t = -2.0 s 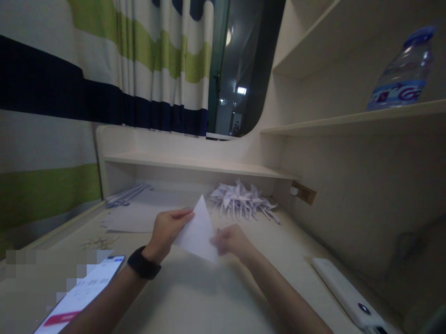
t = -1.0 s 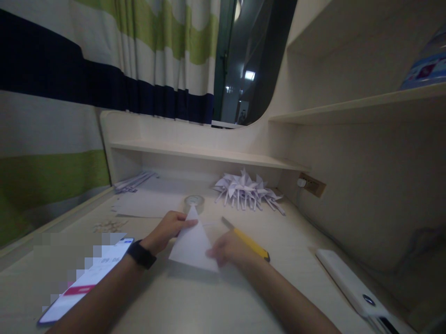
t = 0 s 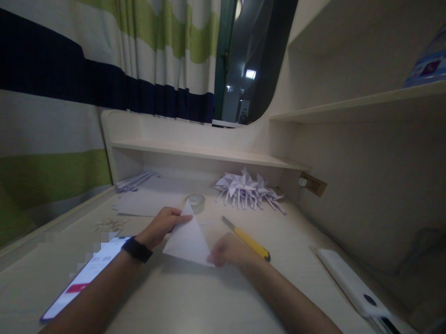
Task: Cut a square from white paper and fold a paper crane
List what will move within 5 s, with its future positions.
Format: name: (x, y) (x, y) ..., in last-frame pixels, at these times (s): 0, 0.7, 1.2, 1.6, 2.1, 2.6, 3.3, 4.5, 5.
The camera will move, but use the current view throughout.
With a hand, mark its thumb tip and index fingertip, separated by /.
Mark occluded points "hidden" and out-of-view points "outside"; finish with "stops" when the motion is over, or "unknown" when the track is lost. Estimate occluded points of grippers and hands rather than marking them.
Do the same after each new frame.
white paper square: (187, 241) (177, 224) (202, 245) (194, 236) (204, 240) (208, 270) (215, 278) (204, 268) (213, 246)
left hand: (195, 217)/(189, 225) (181, 206)/(177, 212) (205, 220)/(204, 227) (193, 211)/(189, 219) (203, 217)/(201, 226) (207, 248)/(196, 259) (202, 258)/(200, 267) (204, 251)/(200, 255) (207, 235)/(205, 246)
right hand: (208, 260)/(214, 263) (221, 255)/(222, 255) (212, 239)/(216, 244) (221, 242)/(220, 243) (217, 234)/(216, 232) (218, 256)/(220, 259) (222, 260)/(225, 260) (243, 249)/(241, 252) (221, 228)/(221, 225)

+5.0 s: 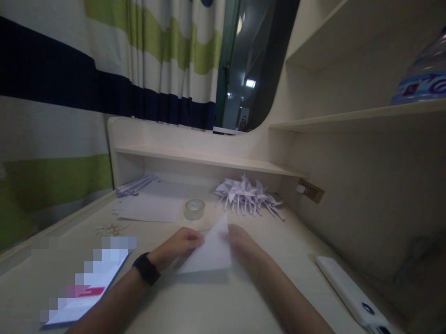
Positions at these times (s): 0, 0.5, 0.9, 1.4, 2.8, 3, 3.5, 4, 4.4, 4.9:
white paper square: (213, 252) (215, 244) (212, 246) (211, 258) (222, 272) (221, 274) (222, 275) (218, 281) (225, 282) (225, 287)
yellow utility knife: (247, 244) (247, 244) (247, 244) (242, 243) (256, 285) (257, 289) (256, 291) (253, 286) (249, 284) (248, 284)
left hand: (207, 241)/(205, 252) (216, 255)/(214, 234) (212, 263)/(214, 239) (210, 279)/(214, 249) (217, 279)/(225, 267) (218, 284)/(226, 269) (218, 285)/(226, 272) (207, 294)/(228, 274) (224, 293)/(234, 273) (220, 297)/(232, 279)
right hand: (221, 233)/(221, 231) (226, 234)/(227, 229) (235, 226)/(237, 225) (242, 245)/(242, 239) (268, 297)/(249, 283) (269, 303)/(249, 288) (267, 305)/(249, 290) (263, 298)/(249, 292) (260, 300)/(245, 292) (260, 306)/(246, 298)

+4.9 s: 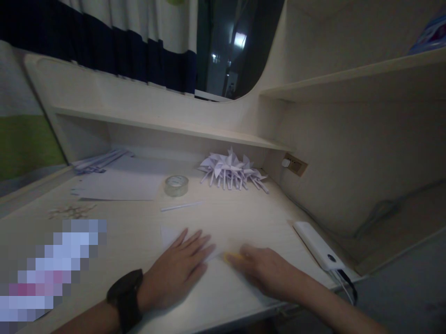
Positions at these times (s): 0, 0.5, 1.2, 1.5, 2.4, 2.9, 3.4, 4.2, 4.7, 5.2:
white paper square: (211, 257) (209, 255) (205, 252) (204, 251) hidden hidden (204, 250) (189, 277) (198, 252) (198, 253)
yellow utility knife: (236, 260) (235, 259) (235, 259) (234, 259) (232, 258) (234, 261) (259, 256) (264, 250) (269, 256) (253, 266)
right hand: (245, 269)/(232, 264) (243, 267)/(230, 261) (241, 268)/(234, 263) (241, 268)/(233, 263) (241, 267)/(232, 262) (247, 268)/(236, 261) (266, 271)/(252, 251) (268, 261)/(259, 242) (267, 264)/(259, 245) (252, 273)/(244, 252)

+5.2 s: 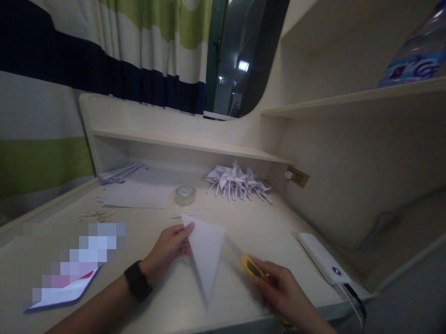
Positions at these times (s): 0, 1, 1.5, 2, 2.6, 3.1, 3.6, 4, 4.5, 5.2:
white paper square: (205, 256) (204, 257) (212, 260) (216, 263) (215, 268) (213, 269) (214, 269) (214, 269) (212, 269) (210, 268)
yellow utility knife: (256, 272) (238, 260) (239, 260) (242, 266) (240, 270) (239, 274) (240, 277) (239, 277) stops
right hand: (254, 278)/(247, 260) (243, 271)/(238, 265) (247, 266)/(242, 261) (250, 271)/(243, 266) (248, 276)/(239, 267) (246, 282)/(238, 273) (248, 287)/(241, 278) (247, 288)/(239, 277) (244, 291)/(238, 279) (241, 287)/(236, 276)

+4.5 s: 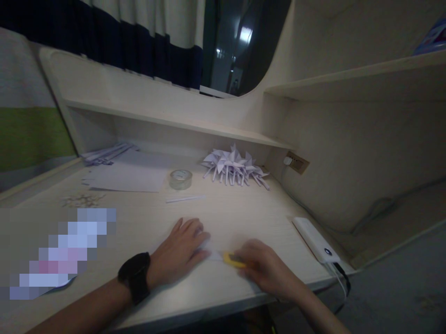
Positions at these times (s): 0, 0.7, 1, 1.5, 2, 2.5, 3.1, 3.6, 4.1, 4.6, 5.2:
white paper square: (210, 251) (208, 251) (207, 252) (206, 252) (202, 247) (193, 239) (198, 207) (197, 205) (198, 207) (202, 211) (191, 213)
yellow utility knife: (236, 261) (234, 260) (233, 261) (230, 253) (240, 253) (252, 238) (256, 221) (263, 220) stops
left hand: (209, 252)/(210, 243) (196, 256)/(211, 241) (196, 254)/(211, 241) (195, 254)/(211, 242) (192, 244)/(205, 228) (181, 250)/(186, 222) (187, 201)/(190, 207) (191, 206)/(195, 209) (192, 207)/(195, 208) (197, 212)/(196, 206) (186, 203)/(188, 206)
right hand: (241, 272)/(235, 261) (239, 268)/(234, 258) (236, 267)/(231, 260) (235, 258)/(229, 256) (243, 256)/(237, 253) (253, 240)/(245, 235) (254, 218)/(250, 214) (209, 201)/(203, 196) (209, 205)/(207, 193) (211, 201)/(208, 213) (212, 207)/(216, 221)

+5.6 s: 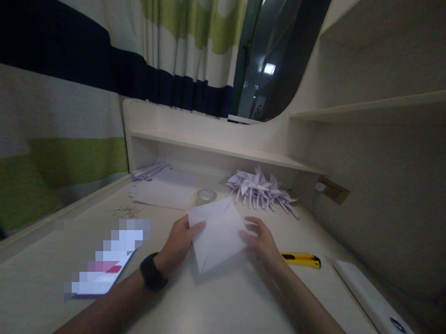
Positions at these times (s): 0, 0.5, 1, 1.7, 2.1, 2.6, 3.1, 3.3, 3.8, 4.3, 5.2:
white paper square: (217, 234) (219, 240) (224, 245) (226, 247) (218, 252) (218, 265) (222, 290) (223, 301) (227, 309) (236, 314) (224, 287)
yellow utility knife: (294, 259) (294, 259) (294, 259) (294, 259) (294, 259) (294, 257) (295, 265) (299, 270) (324, 298) (318, 305) (252, 262)
left hand: (208, 222)/(208, 219) (208, 227)/(209, 228) (210, 234)/(212, 235) (206, 235)/(211, 229) (208, 240)/(211, 229) (208, 250)/(211, 244) (219, 267)/(231, 251) (222, 274)/(235, 255) (214, 310)/(232, 303) outside/(246, 309) (220, 302)/(235, 275)
right hand: (241, 232)/(245, 220) (246, 239)/(243, 235) (248, 246)/(243, 235) (250, 242)/(246, 236) (244, 252)/(237, 245) (289, 260)/(279, 245) (306, 273)/(291, 259) (312, 279)/(299, 267) (336, 310)/(326, 303) (311, 311)/(298, 292) (243, 266)/(253, 263)

